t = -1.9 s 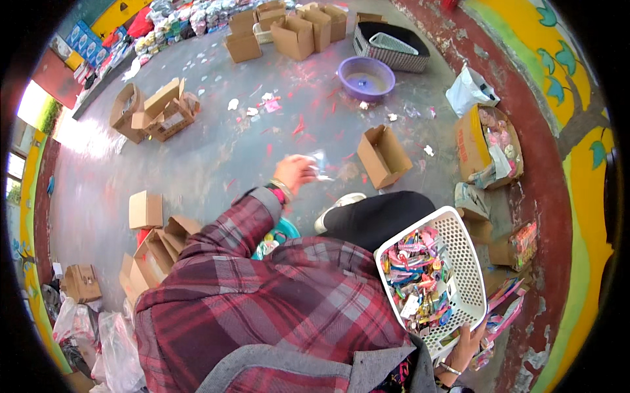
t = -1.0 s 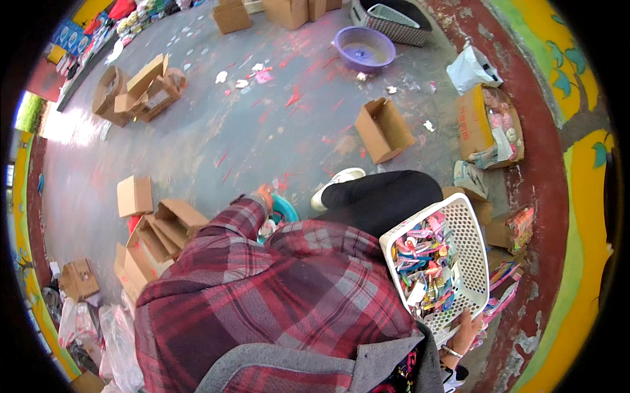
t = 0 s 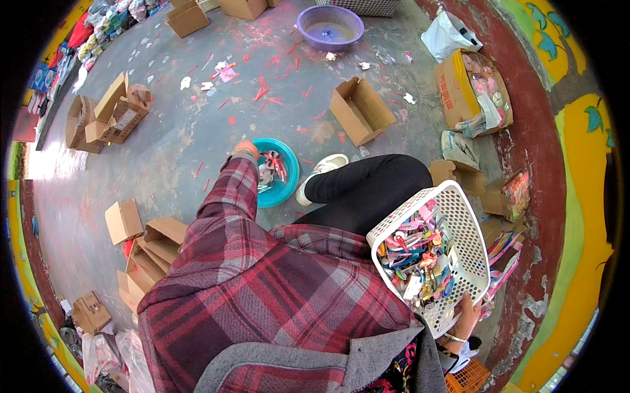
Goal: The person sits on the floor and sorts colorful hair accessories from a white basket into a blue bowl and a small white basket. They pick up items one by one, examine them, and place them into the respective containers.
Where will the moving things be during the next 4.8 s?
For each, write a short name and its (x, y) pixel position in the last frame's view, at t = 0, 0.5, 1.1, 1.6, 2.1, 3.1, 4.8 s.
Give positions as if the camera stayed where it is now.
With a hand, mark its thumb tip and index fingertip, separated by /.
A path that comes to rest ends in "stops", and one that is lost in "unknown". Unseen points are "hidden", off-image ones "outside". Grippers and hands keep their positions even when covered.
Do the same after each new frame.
turquoise plastic bowl: (267, 173) (269, 174) (273, 161) stops
left hand: (254, 153)/(248, 150) (252, 154)/(254, 152) (243, 180)/(239, 183) (246, 193)/(243, 196) (242, 184)/(242, 187) (251, 199)/(244, 189) (242, 171)/(246, 179)

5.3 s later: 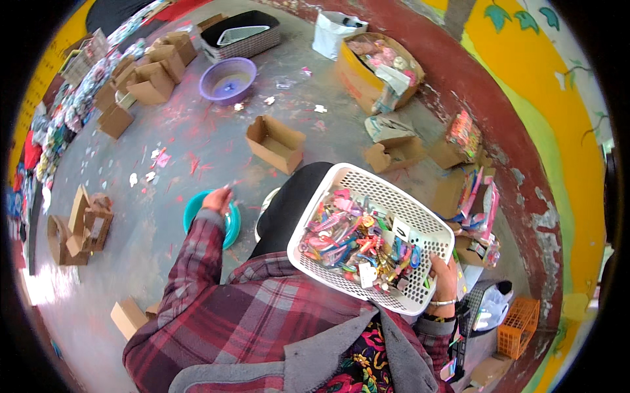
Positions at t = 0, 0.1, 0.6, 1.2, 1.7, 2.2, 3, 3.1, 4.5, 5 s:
large white perforated basket of hair accessories: (371, 239) (372, 239) (374, 243) (375, 246) (371, 245) (368, 239) (335, 230) (336, 231) (349, 227) (355, 229)
small clear plastic packet: (229, 188) (244, 172) (282, 137) hidden hidden hidden hidden hidden hidden hidden
small open cardboard box: (275, 143) (275, 143) (275, 143) (287, 151) (321, 157) (330, 153) stops
left hand: (226, 192)/(227, 189) (241, 171)/(244, 171) (269, 135)/(272, 132) (285, 169)/(289, 166) (321, 179)/(324, 177) (328, 152)/(335, 156) (284, 173)/(297, 150) (286, 169)/(297, 143) (312, 177)/(319, 155) unknown
right hand: (433, 256)/(430, 249) (434, 257)/(432, 250) (436, 258)/(433, 251) (437, 258)/(435, 251) (434, 258)/(431, 249) (432, 257)/(428, 250) (422, 283)/(423, 282) (413, 292)/(414, 289) (371, 295)/(370, 296) (374, 297)/(373, 300)

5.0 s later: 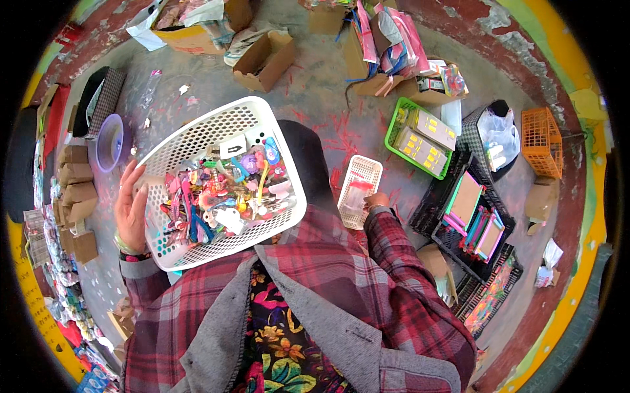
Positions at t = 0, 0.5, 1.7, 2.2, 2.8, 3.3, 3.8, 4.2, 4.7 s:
large white perforated basket of hair accessories: (218, 186) (220, 184) (205, 195) (172, 219) stops
clear plastic bag with red strip: (357, 195) (358, 196) hidden (235, 129) (159, 161) (159, 159) (180, 169) (188, 174) (196, 174)
right hand: (364, 198)/(366, 201) (365, 200)/(365, 204) (387, 171)/(387, 174) (209, 74)/(214, 95) (166, 150)/(173, 165) (167, 149)/(175, 151) (185, 148)/(187, 152) (191, 165)/(191, 159) (194, 170)/(205, 166)

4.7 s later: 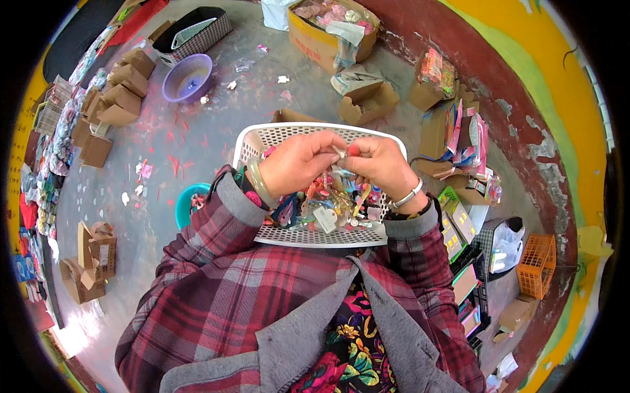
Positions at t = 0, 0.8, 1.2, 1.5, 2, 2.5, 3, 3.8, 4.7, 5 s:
clear plastic bag with red strip: (341, 164) (349, 162) (354, 156) (359, 156) (352, 157) (344, 157) (344, 157) (344, 152) (323, 143) (283, 106)
left hand: (335, 161)/(346, 148) (339, 169)/(353, 137) (336, 168)/(341, 129) (336, 164)/(343, 123) (334, 171)/(350, 128) (338, 166)/(346, 126) (337, 166)/(349, 134) (339, 163)/(344, 132) (321, 140)/(322, 133) (273, 101)/(284, 93)
right hand: (344, 160)/(348, 163) (349, 157)/(354, 163) (359, 145)/(365, 158) (364, 143)/(368, 159) (366, 150)/(371, 162) (352, 149)/(358, 158) (350, 155)/(362, 165) (358, 152)/(364, 158) (330, 146)/(341, 145) (327, 168)/(327, 166)

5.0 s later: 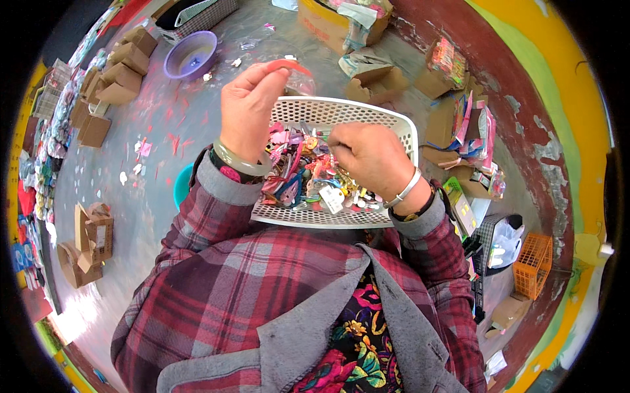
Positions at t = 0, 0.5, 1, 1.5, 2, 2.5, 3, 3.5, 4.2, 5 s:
clear plastic bag with red strip: (294, 79) (288, 77) (292, 82) (326, 113) (336, 126) (329, 130) (330, 139) (332, 124) (308, 97) (312, 101)
large pink hair clip: hidden hidden (319, 151) (358, 107) (345, 124) (329, 130) (337, 139) (336, 129) (367, 180) (351, 180)
left hand: (284, 72)/(296, 65) (277, 72)/(287, 62) (284, 78)/(296, 75) (324, 107)/(333, 100) (336, 111)/(346, 122) (327, 105)/(337, 120) (329, 108)/(338, 119) (334, 114)/(345, 114) (300, 89)/(314, 82) (303, 95)/(320, 90)
right hand: (337, 146)/(337, 144) (306, 154)/(299, 149) (351, 143)/(341, 143) (386, 110)/(386, 99) (360, 118)/(367, 111) (350, 123)/(351, 108) (354, 123)/(353, 117) (348, 128)/(350, 121) (365, 162)/(361, 156) (354, 138)/(348, 133)

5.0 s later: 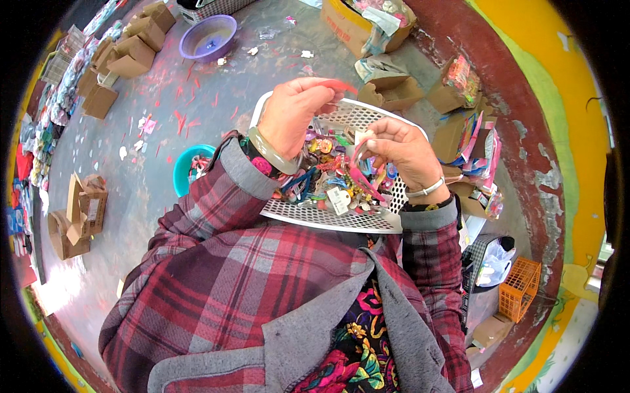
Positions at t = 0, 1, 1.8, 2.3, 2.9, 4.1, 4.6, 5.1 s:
clear plastic bag with red strip: (336, 99) (361, 130) (362, 127) (359, 130) (354, 129) (369, 121) (370, 130) (371, 129)
small thin hair clip: (358, 150) (365, 121) hidden hidden hidden hidden hidden hidden
left hand: (329, 92)/(345, 90) (357, 122)/(365, 118) (359, 112)/(373, 114) (359, 112)/(372, 119) (354, 107)/(371, 116) (361, 145)/(368, 138) (363, 122)/(373, 121) (356, 118)/(368, 120)
right hand: (372, 141)/(366, 136) (384, 128)/(380, 120) (385, 132)/(386, 114) (378, 134)/(380, 120) (369, 135)/(381, 123) (379, 131)/(373, 126) (383, 129)/(377, 123) (394, 123)/(389, 122)

